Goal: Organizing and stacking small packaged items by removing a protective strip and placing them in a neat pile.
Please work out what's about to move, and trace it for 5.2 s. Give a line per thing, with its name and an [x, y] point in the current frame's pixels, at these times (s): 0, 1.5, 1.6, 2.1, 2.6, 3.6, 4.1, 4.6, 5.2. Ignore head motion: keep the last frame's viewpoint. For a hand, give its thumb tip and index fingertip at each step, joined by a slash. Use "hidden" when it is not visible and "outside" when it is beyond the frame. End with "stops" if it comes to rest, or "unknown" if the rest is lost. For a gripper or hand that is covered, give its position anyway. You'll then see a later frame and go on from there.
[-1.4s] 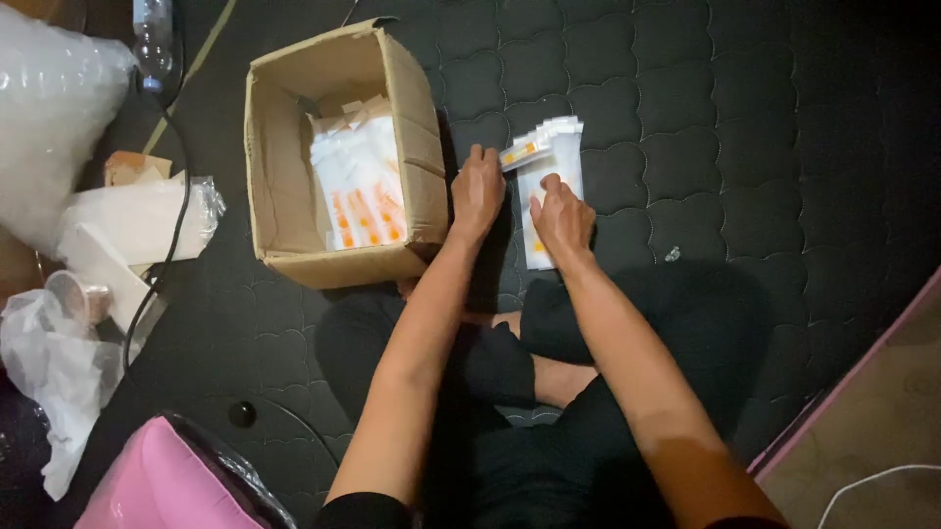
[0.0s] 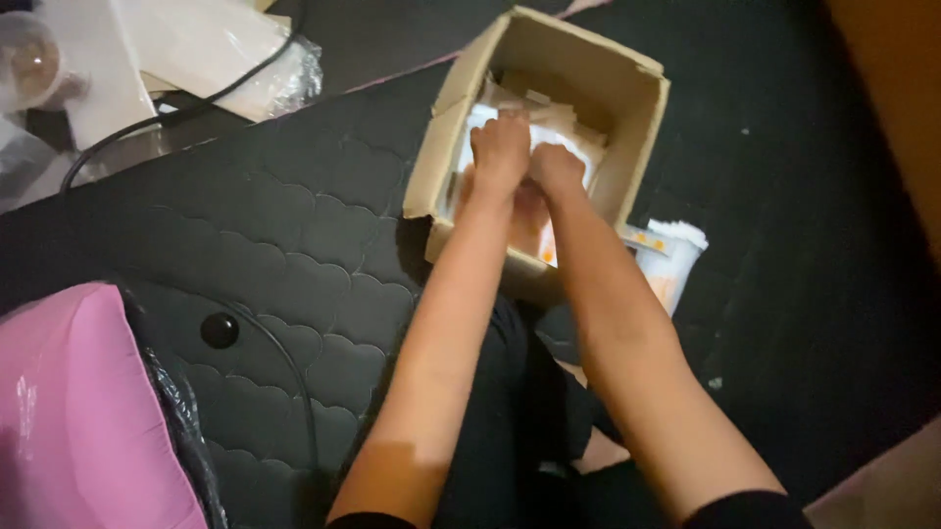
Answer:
translucent plastic sleeve with orange print: hidden [635, 327] [650, 341] [652, 342] [655, 344] [663, 374] [657, 365] [640, 366] [635, 367]
left hand: [512, 133]/[516, 127] [616, 298]/[609, 297] [616, 310]/[612, 311] [589, 307]/[579, 312] [599, 318]/[590, 323] [697, 344]/[692, 333] [700, 305]/[692, 309] [680, 301]/[668, 302] [678, 303]/[668, 301]
right hand: [529, 169]/[541, 172] [634, 312]/[633, 310] [644, 330]/[642, 325] [716, 375]/[714, 365] [721, 369]/[718, 358] [686, 344]/[695, 326] [638, 375]/[643, 381] [614, 410]/[614, 401] [607, 411]/[608, 401]

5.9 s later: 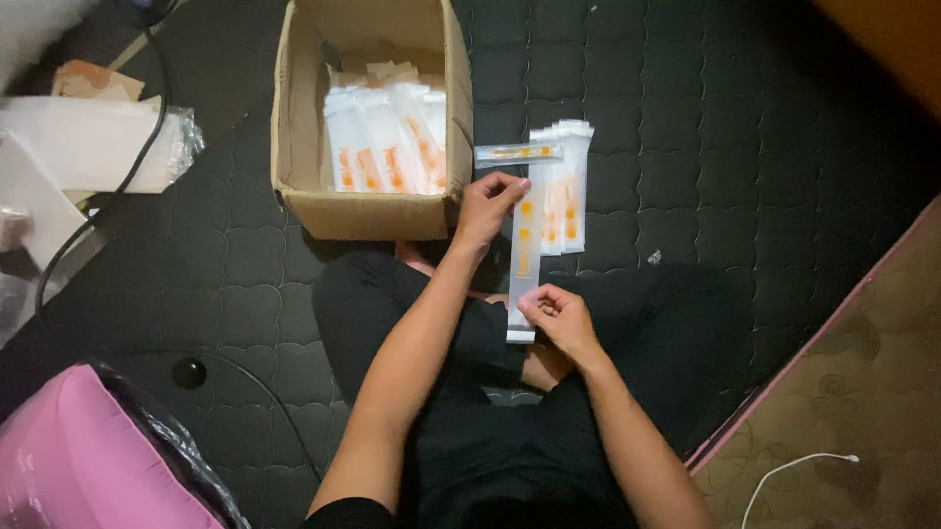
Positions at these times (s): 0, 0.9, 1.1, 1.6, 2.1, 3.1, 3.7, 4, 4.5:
translucent plastic sleeve with orange print: [525, 259] [525, 261] [509, 243] [542, 237] [568, 253] [549, 242] [547, 235] [551, 232] [525, 244]
left hand: [529, 184]/[527, 187] [499, 228]/[498, 223] [473, 210]/[473, 208] [457, 223]/[457, 215] [526, 264]/[532, 209] [475, 230]/[473, 232] [478, 228]/[476, 229] [482, 245]/[483, 238] [524, 223]/[524, 227]
right hand: [522, 309]/[522, 302] [509, 238]/[509, 236] [508, 242]/[507, 237] [608, 246]/[608, 238] [607, 258]/[605, 250] [609, 247]/[614, 240] [605, 235]/[608, 229] [601, 232]/[606, 225] [527, 240]/[538, 217]

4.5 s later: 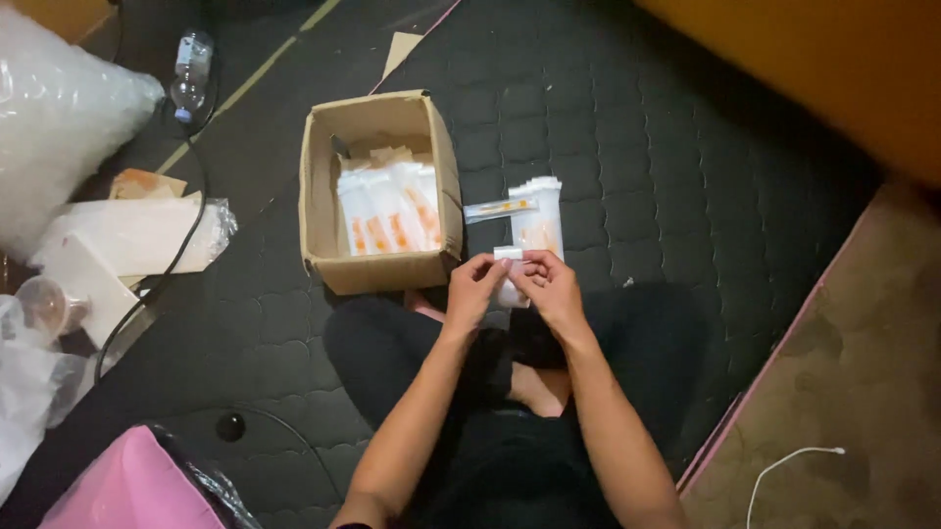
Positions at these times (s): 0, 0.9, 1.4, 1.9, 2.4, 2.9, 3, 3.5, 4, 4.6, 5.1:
translucent plastic sleeve with orange print: [509, 279] [509, 297] [505, 294] [508, 295] [505, 298] [532, 302] [532, 292] [512, 279] [499, 285] [504, 288] [524, 285]
left hand: [506, 261]/[507, 265] [508, 237]/[504, 247] [500, 233]/[498, 242] [504, 236]/[501, 243] [501, 239]/[498, 248] [524, 339]/[521, 339] [525, 341]/[520, 342] [509, 239]/[509, 249] [496, 220]/[495, 233] [498, 226]/[498, 235] [466, 251]/[468, 252]
right hand: [510, 275]/[520, 256] [502, 312]/[507, 312] [507, 362]/[511, 357] [511, 365]/[512, 360] [509, 369]/[517, 372] [550, 260]/[524, 266] [536, 250]/[522, 252] [518, 261]/[507, 262] [505, 335]/[497, 333] [515, 351]/[508, 353] [569, 322]/[594, 303]

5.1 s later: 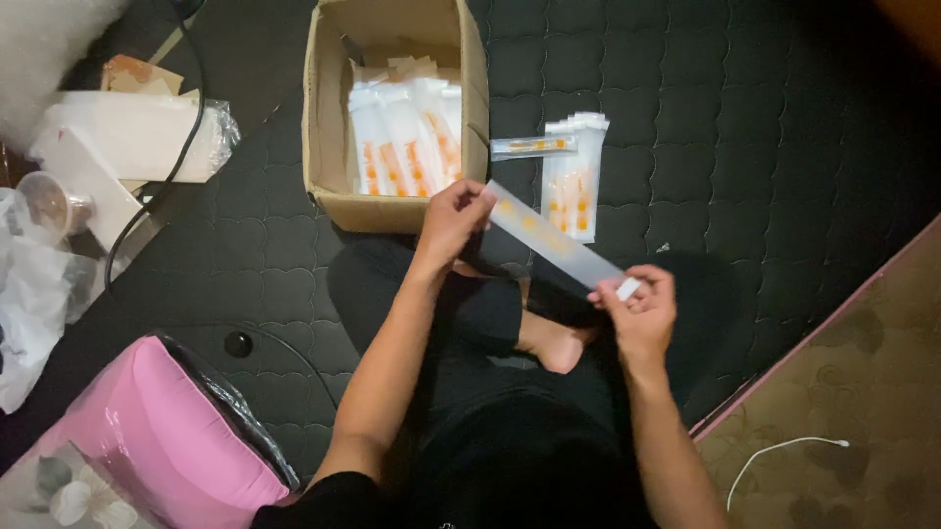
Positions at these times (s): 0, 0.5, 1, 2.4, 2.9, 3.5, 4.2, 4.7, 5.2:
translucent plastic sleeve with orange print: [556, 242] [564, 257] [545, 243] [557, 244] [549, 234] [532, 234] [535, 239] [536, 239] [544, 232]
left hand: [490, 199]/[492, 199] [505, 250]/[505, 248] [469, 241]/[469, 238] [480, 272]/[479, 267] [518, 223]/[521, 210] [527, 160]/[525, 169] [535, 164]/[535, 170] [534, 167]/[533, 172] [511, 171]/[511, 171]
right hand: [603, 289]/[634, 269] [516, 250]/[517, 252] [603, 239]/[610, 235] [613, 219]/[615, 216] [541, 214]/[548, 214] [530, 286]/[533, 280] [534, 317]/[534, 312] [536, 317]/[535, 313] [570, 303]/[571, 297]

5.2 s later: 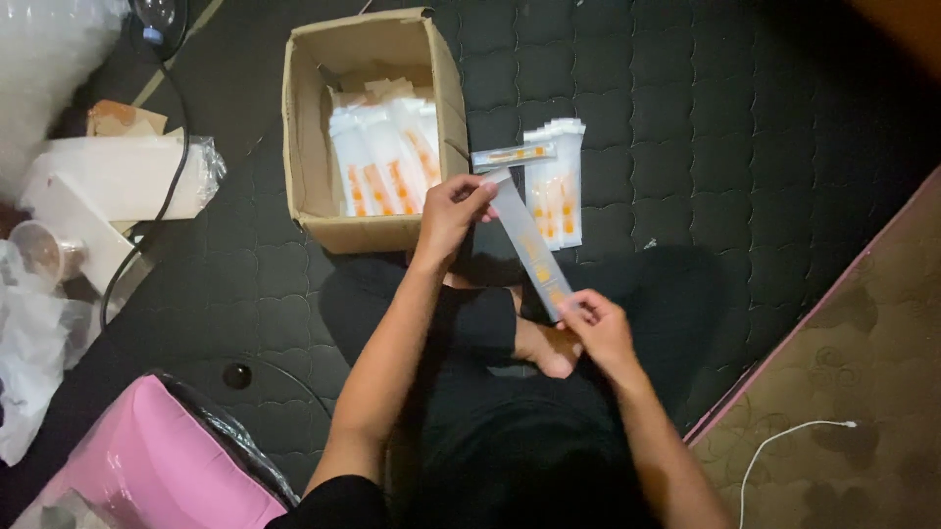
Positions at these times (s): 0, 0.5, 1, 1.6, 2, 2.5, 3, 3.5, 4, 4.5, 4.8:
translucent plastic sleeve with orange print: [529, 244] [569, 247] [541, 253] [540, 251] [540, 250] [539, 250] [548, 255] [533, 245] [530, 241] stops
left hand: [492, 188]/[492, 188] [505, 262]/[505, 258] [474, 262]/[474, 260] [472, 261]/[472, 259] [472, 262]/[474, 261] [471, 265]/[472, 263] [489, 298]/[490, 290] [514, 245]/[507, 224] [533, 198]/[534, 203] [524, 164]/[521, 170] [529, 163]/[525, 168]
right hand: [561, 313]/[562, 306] [553, 259]/[560, 258] [562, 251]/[567, 253] [610, 243]/[614, 242] [610, 241]/[613, 240] [609, 239]/[613, 239] [608, 212]/[610, 214] [528, 209]/[532, 207] [531, 214]/[545, 192] [523, 280]/[526, 277] [531, 314]/[523, 309]

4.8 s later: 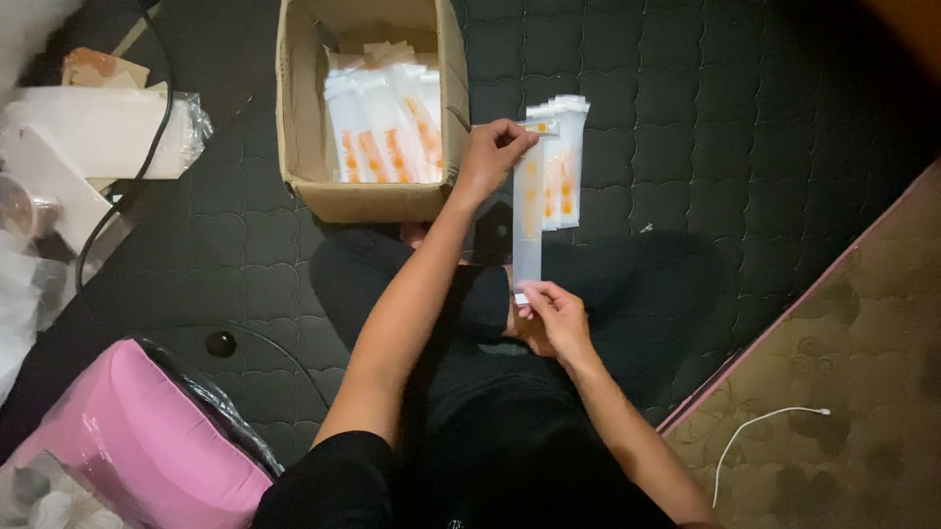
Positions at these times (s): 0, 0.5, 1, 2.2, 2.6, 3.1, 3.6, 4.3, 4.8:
translucent plastic sleeve with orange print: [528, 217] [529, 217] [529, 221] [547, 243] [526, 205] [525, 194] [527, 199] [540, 210] [570, 180]
small folded clear packet with orange print: [538, 128] [538, 128] [538, 128] [538, 128] [538, 128] [538, 128] [538, 128] [538, 128] [538, 96]
left hand: [536, 138]/[531, 142] [535, 140]/[533, 145] [533, 140]/[531, 144] [535, 185]/[548, 178] [516, 121]/[542, 125] [516, 115]/[541, 117] [520, 122]/[542, 124] [535, 133]/[555, 138] [511, 130]/[515, 120]
right hand: [528, 292]/[520, 287] [527, 293]/[522, 282] [530, 298]/[527, 288] [558, 197]/[543, 196] [532, 229]/[523, 226] [538, 280]/[526, 278] [535, 283]/[523, 283] [544, 218]/[548, 207] [575, 191]/[579, 182]

